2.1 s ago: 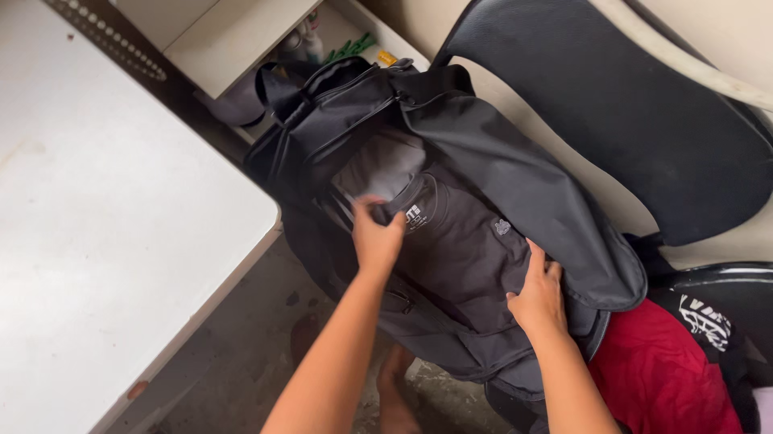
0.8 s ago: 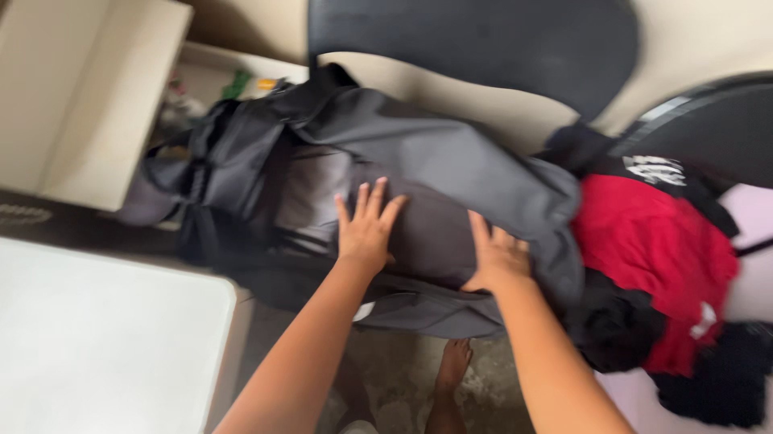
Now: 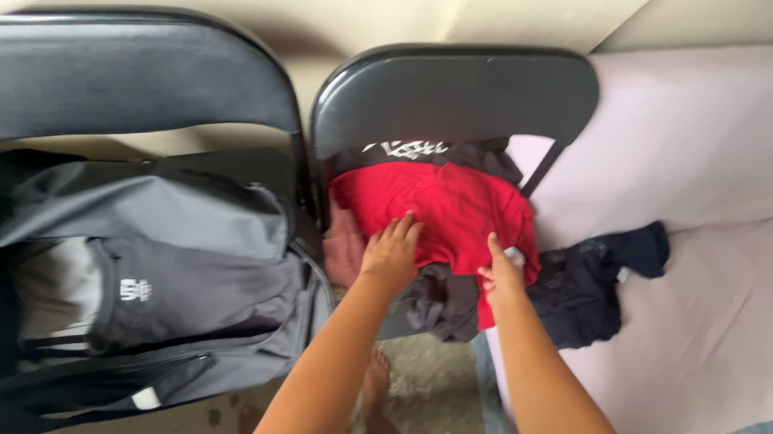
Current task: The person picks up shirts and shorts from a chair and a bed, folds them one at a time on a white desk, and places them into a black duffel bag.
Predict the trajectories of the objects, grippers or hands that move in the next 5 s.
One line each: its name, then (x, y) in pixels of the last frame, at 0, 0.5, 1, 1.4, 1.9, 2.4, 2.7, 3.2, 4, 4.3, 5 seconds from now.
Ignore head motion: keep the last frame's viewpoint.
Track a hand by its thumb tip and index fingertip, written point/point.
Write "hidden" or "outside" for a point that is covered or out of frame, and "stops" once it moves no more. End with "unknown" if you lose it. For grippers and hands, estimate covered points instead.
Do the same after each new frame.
red polo shirt: (437, 217) (437, 217) (422, 250) (399, 366) hidden hidden hidden hidden hidden hidden hidden
left hand: (411, 259)/(420, 221) (389, 293)/(387, 238) (422, 291)/(417, 282) (310, 323)/(327, 266) unknown
right hand: (492, 241)/(499, 253) (452, 230)/(452, 232) (471, 235)/(450, 236) (519, 378)/(425, 261) unknown

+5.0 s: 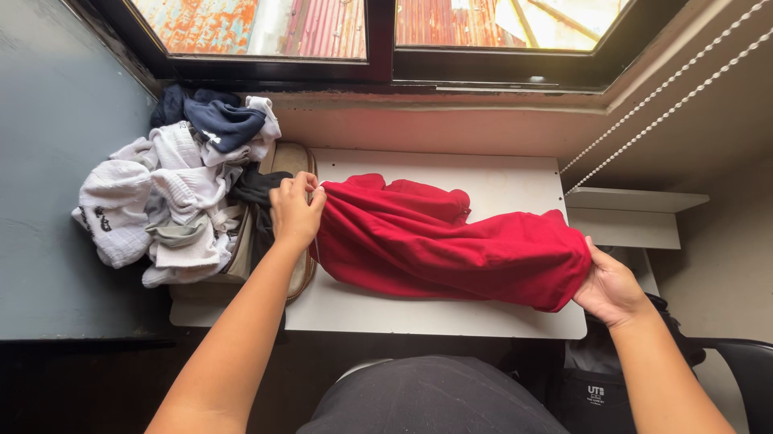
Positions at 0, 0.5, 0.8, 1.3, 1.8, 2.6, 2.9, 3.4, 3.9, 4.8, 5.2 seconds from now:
red polo shirt: (447, 247) (466, 212) (458, 175) (463, 171) (499, 231) (443, 221) (444, 226) (444, 226) (444, 226) (446, 225) (450, 223)
left hand: (322, 191)/(316, 188) (273, 132)/(278, 132) (247, 90)/(245, 85) (239, 106)/(223, 83) (245, 151)/(193, 122) (361, 158)/(362, 141) (404, 212)/(406, 185) (420, 265)/(423, 237) (402, 241)/(404, 229) (377, 183)/(373, 160) (383, 183)/(371, 155)
right hand: (589, 236)/(552, 234) (686, 191)/(681, 196) (699, 149)/(701, 157) (718, 146)/(740, 138) (749, 187)/(758, 178) (511, 161)/(520, 144) (474, 232)/(479, 205) (483, 268)/(494, 255) (580, 259)/(600, 248) (478, 264)/(498, 259) (565, 220)/(568, 230)

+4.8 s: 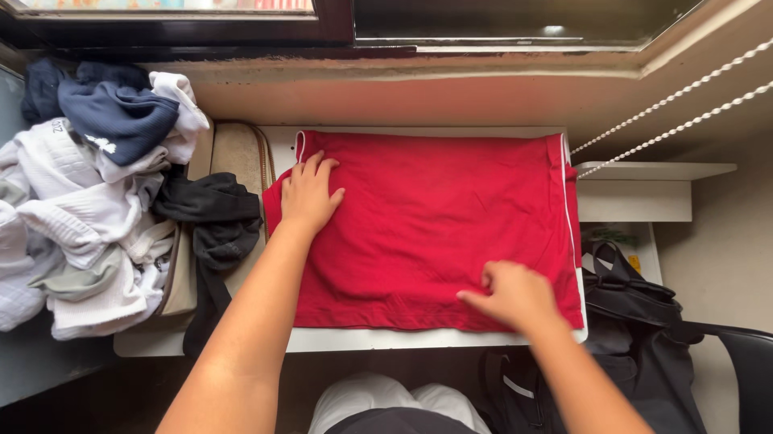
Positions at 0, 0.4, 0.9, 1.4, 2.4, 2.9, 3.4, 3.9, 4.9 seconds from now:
red polo shirt: (429, 231) (434, 228) (414, 237) (487, 118) (414, 241) (414, 241) (414, 229) (418, 235) (422, 234)
left hand: (340, 194)/(332, 164) (348, 193)/(330, 155) (313, 147)/(299, 142) (184, 153)/(179, 151) (359, 263)/(368, 234) (379, 192)/(397, 170) (394, 177)/(394, 148) (371, 163)/(364, 143) (368, 188)/(369, 157)
right hand: (469, 298)/(493, 289) (573, 232)/(576, 243) (516, 166)/(534, 173) (771, 213)/outside (463, 291)/(454, 259) (420, 216)/(417, 181) (444, 157)/(459, 132) (466, 172)/(464, 174) (370, 209)/(388, 209)

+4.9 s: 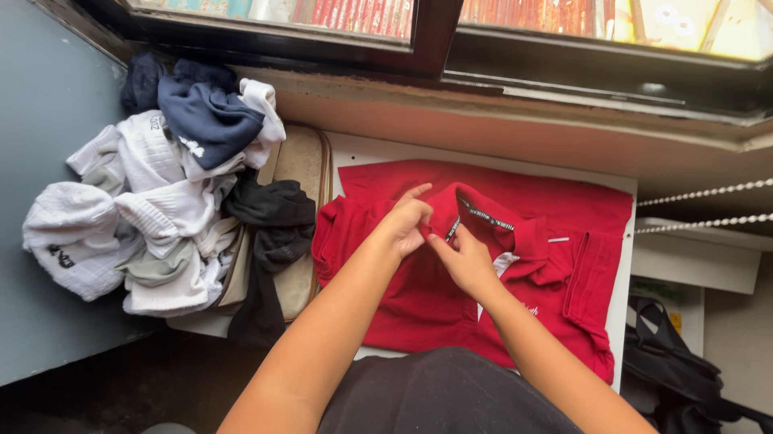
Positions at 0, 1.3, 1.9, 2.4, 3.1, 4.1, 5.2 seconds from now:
red polo shirt: (471, 268) (469, 266) (468, 268) (470, 268) (468, 265) (464, 247) (505, 318)
left hand: (430, 216)/(433, 182) (476, 210)/(489, 199) (490, 207)/(495, 202) (487, 216)/(507, 194) (449, 199)/(441, 174) (334, 170)/(347, 141) (296, 338)/(300, 329)
right hand: (431, 241)/(446, 241) (509, 240)/(538, 222) (578, 260)/(572, 248) (540, 274)/(557, 259) (552, 244)/(572, 212) (572, 235)/(588, 216) (728, 392)/(731, 385)

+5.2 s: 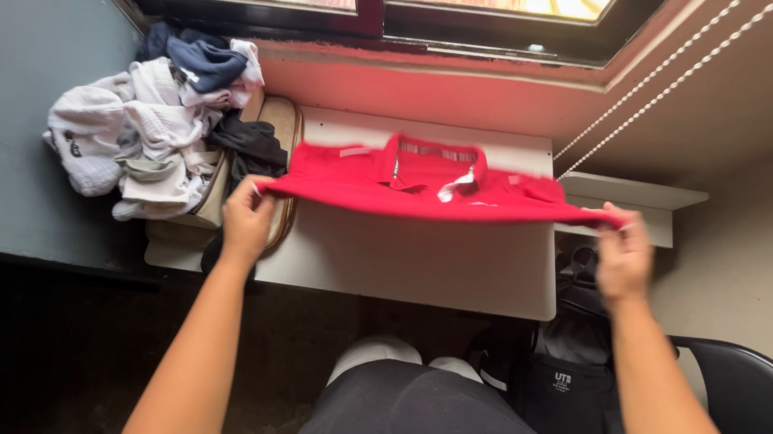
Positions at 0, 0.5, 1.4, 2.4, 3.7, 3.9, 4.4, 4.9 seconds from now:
red polo shirt: (435, 187) (428, 260) (423, 193) (424, 188) (400, 181) (393, 177) (400, 186) (399, 185)
left hand: (275, 188)/(278, 183) (310, 148)/(299, 149) (425, 152)/(438, 140) (578, 181)/(576, 170) (428, 139)/(435, 138) (426, 142)/(437, 139) (471, 168)/(484, 141) (430, 205)/(412, 179)
right hand: (600, 223)/(601, 216) (569, 191)/(580, 191) (519, 201)/(551, 181) (556, 212)/(559, 213) (400, 213)/(409, 199) (440, 214)/(444, 189) (470, 239)/(462, 222) (453, 189)/(453, 164)

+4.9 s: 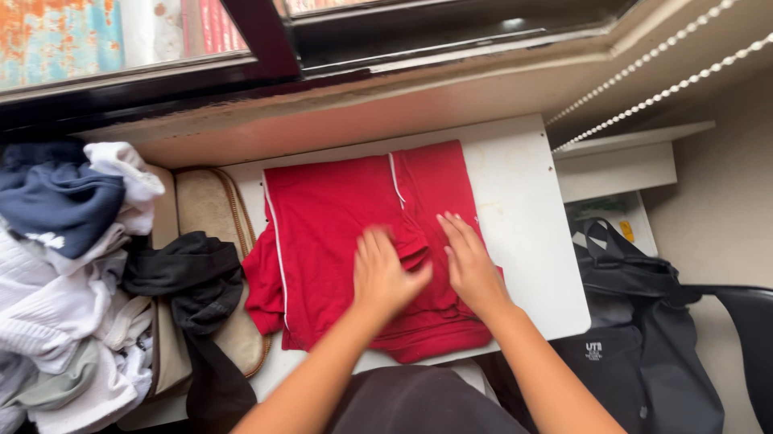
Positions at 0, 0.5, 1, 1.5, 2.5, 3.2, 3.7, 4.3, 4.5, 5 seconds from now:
red polo shirt: (374, 251) (372, 258) (407, 246) (428, 245) (461, 225) (454, 232) (459, 235) (465, 242) (458, 243) (459, 168)
left hand: (422, 266)/(389, 237) (352, 282)/(340, 260) (309, 269)/(275, 260) (385, 263)/(380, 242) (401, 139)/(394, 139) (405, 207)/(390, 175) (407, 238)/(400, 202) (461, 303)/(453, 265) (423, 225)/(362, 204) (429, 182)/(413, 147)
right hand: (448, 250)/(440, 216) (402, 274)/(415, 220) (426, 264)/(433, 203) (376, 260)/(377, 254) (438, 276)/(440, 250) (474, 261)/(483, 225) (490, 268)/(475, 262) (484, 223)/(514, 175) (469, 207)/(497, 169) (514, 184)/(501, 142)

